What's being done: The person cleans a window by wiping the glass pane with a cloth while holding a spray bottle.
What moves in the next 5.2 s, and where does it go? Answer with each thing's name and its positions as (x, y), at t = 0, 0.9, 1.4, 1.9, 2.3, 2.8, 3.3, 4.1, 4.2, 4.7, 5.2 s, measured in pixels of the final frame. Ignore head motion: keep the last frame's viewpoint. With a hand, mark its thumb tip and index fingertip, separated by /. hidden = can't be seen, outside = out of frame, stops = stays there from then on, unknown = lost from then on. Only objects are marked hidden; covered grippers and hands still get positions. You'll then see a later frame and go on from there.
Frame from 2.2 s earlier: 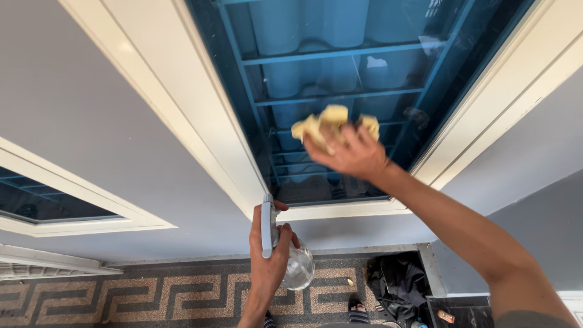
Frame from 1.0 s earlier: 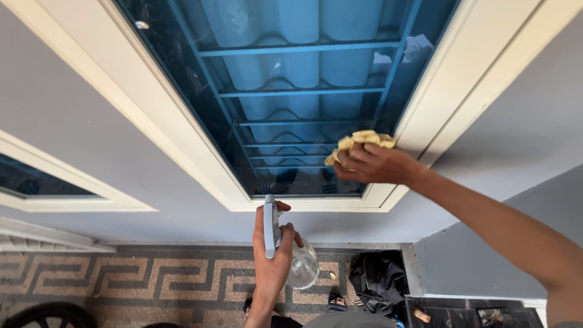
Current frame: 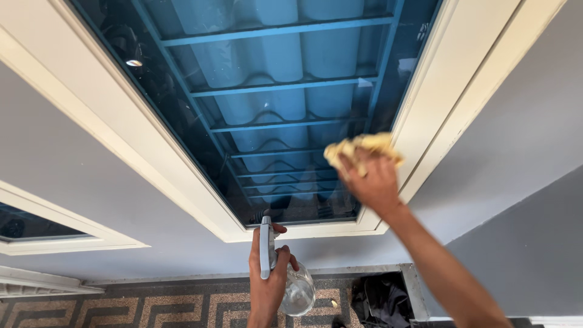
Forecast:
yellow cloth: (363, 149) (356, 154) (349, 155) (291, 150) (249, 173) (233, 167) (252, 173) (245, 168) (245, 149) (277, 150) (316, 136)
clear spray bottle with gray trigger head: (286, 274) (281, 273) (261, 273) (204, 260) (174, 258) (161, 266) (175, 271) (197, 272) (197, 270) (213, 268) (257, 260)
left hand: (286, 249)/(282, 228) (280, 249)/(278, 232) (259, 251)/(257, 234) (207, 235)/(205, 217) (180, 231)/(179, 215) (166, 241)/(164, 221) (179, 244)/(179, 226) (199, 249)/(198, 229) (199, 247)/(197, 227) (215, 245)/(212, 227) (260, 238)/(257, 217)
right hand: (338, 169)/(341, 152) (339, 166)/(346, 155) (333, 163)/(348, 149) (272, 163)/(275, 149) (231, 187)/(214, 178) (212, 179)/(191, 179) (219, 194)/(202, 189) (228, 184)/(210, 180) (228, 168)/(210, 161) (259, 164)/(242, 157) (307, 153)/(290, 149)

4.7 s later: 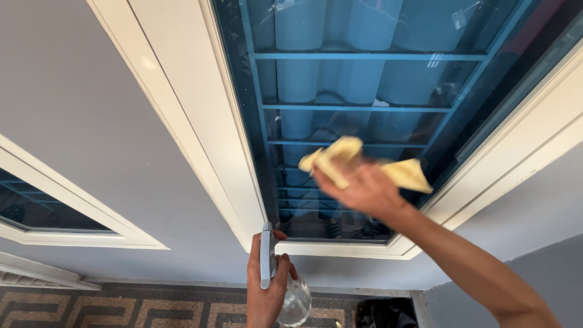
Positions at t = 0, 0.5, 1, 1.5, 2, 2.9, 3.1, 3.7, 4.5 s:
yellow cloth: (355, 164) (398, 154) (426, 170) (455, 169) (481, 166) (468, 165) (484, 150) (454, 163) (441, 166)
clear spray bottle with gray trigger head: (283, 282) (330, 279) (391, 289) (400, 284) (397, 284) (379, 287) (372, 288) (344, 285) (289, 269)
left hand: (284, 258)/(281, 239) (332, 255)/(329, 233) (392, 265)/(387, 242) (401, 259)/(398, 238) (400, 256)/(397, 237) (381, 254)/(378, 238) (374, 255)/(369, 238) (344, 255)/(340, 239) (293, 241)/(292, 223)
right hand: (332, 177)/(318, 169) (384, 170)/(370, 164) (408, 183)/(397, 175) (429, 183)/(431, 169) (448, 169)/(469, 155) (439, 171)/(466, 159) (453, 152)/(487, 140) (435, 165)/(459, 157) (415, 169)/(441, 162)

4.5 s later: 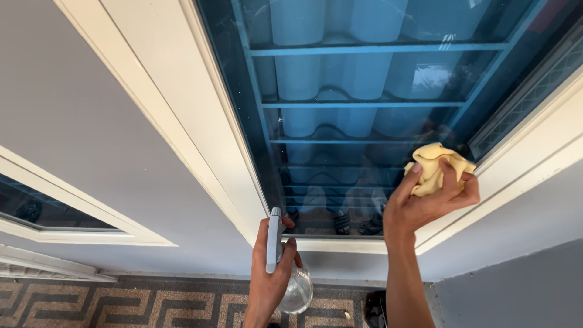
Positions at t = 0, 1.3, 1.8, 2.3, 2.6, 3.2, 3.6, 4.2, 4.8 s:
yellow cloth: (436, 167) (332, 194) (383, 188) (442, 179) (458, 171) (458, 182) (452, 190) (490, 176) (494, 169)
clear spray bottle with gray trigger head: (288, 269) (290, 278) (311, 274) (332, 265) (336, 264) (343, 264) (354, 265) (373, 279) (372, 283)
left hand: (291, 241)/(290, 224) (293, 247)/(292, 233) (314, 246)/(314, 233) (335, 238)/(334, 220) (340, 237)/(339, 220) (346, 238)/(344, 221) (356, 237)/(353, 225) (374, 251)/(372, 238) (374, 256)/(372, 242)
right hand: (410, 169)/(436, 163) (319, 202)/(327, 189) (371, 189)/(388, 179) (429, 175)/(461, 172) (446, 172)/(475, 167) (448, 178)/(473, 171) (446, 185)/(463, 183) (482, 170)/(504, 172) (485, 167)/(503, 170)

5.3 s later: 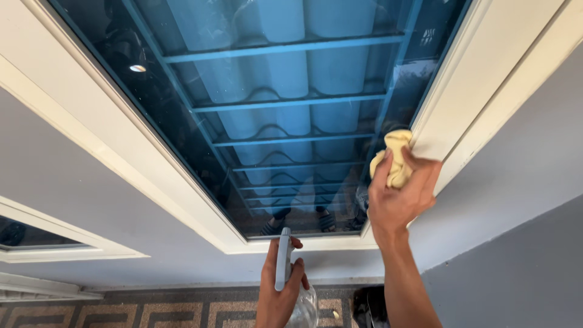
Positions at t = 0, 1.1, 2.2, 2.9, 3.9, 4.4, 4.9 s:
yellow cloth: (394, 158) (364, 172) (389, 183) (377, 199) (393, 184) (389, 176) (378, 197)
clear spray bottle with gray trigger head: (293, 288) (318, 288) (300, 269) (289, 274) (273, 262) (270, 265) (271, 267)
left hand: (299, 261)/(299, 246) (322, 259)/(320, 244) (304, 248)/(303, 233) (292, 254)/(289, 236) (281, 254)/(278, 233) (278, 256)/(274, 235) (277, 256)/(275, 239)
right hand: (385, 163)/(404, 162) (359, 175)/(371, 171) (382, 181)/(397, 180) (372, 196)/(386, 198) (385, 180)/(402, 183) (378, 172)/(398, 173) (370, 196)/(386, 194)

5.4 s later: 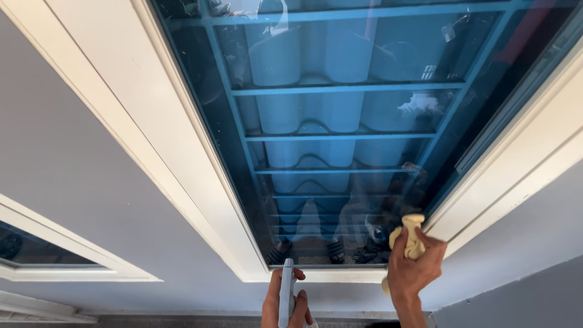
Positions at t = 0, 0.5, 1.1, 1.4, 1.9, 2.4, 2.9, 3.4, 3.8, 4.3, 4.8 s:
yellow cloth: (410, 236) (373, 223) (282, 212) (230, 207) (200, 194) (185, 172) (180, 150) (237, 163) (277, 128) (317, 130) (343, 165)
clear spray bottle with gray trigger head: (291, 302) (262, 288) (228, 292) (209, 297) (180, 312) (183, 317) outside outside outside outside (296, 325)
left hand: (298, 293)/(297, 273) (272, 290)/(268, 271) (239, 287)/(239, 267) (220, 289)/(220, 269) (184, 287)/(184, 268) (187, 285)/(188, 270) (199, 295)/(200, 281) (232, 304)/(230, 287) (267, 298)/(263, 279) (294, 296)/(289, 278) (301, 289)/(297, 274)
right hand: (404, 230)/(419, 233) (362, 221)/(381, 222) (279, 215)/(287, 207) (232, 216)/(226, 200) (204, 196)/(197, 185) (193, 172)/(182, 154) (188, 156)/(181, 135) (234, 168)/(229, 151) (276, 139)/(272, 119) (316, 135)/(314, 122) (331, 171)/(337, 158)

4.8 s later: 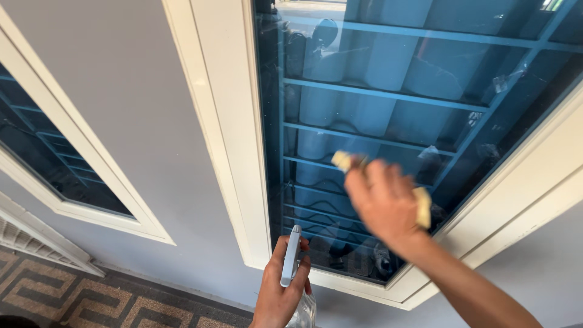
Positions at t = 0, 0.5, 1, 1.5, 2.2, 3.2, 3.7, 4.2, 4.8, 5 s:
yellow cloth: (364, 172) (383, 202) (413, 213) (454, 224) (491, 194) (488, 170) (450, 176) (355, 173) (386, 142) (381, 135)
clear spray bottle with gray trigger head: (297, 284) (314, 285) (346, 300) (373, 309) (378, 310) (349, 303) (312, 286) (288, 273) (273, 270) (260, 270)
left hand: (307, 259)/(306, 248) (324, 262)/(324, 251) (358, 273)/(359, 264) (383, 285)/(384, 273) (385, 288)/(388, 278) (356, 280)/(357, 267) (321, 271)/(323, 253) (299, 257)/(300, 241) (284, 253)/(286, 236) (274, 256)/(274, 241)
right hand: (354, 175)/(361, 165) (367, 202)/(362, 192) (395, 213)/(393, 206) (428, 227)/(424, 216) (460, 199)/(464, 193) (475, 182)/(489, 174) (438, 181)/(459, 183) (340, 186)/(336, 171) (356, 149)/(359, 141) (351, 141)/(373, 130)

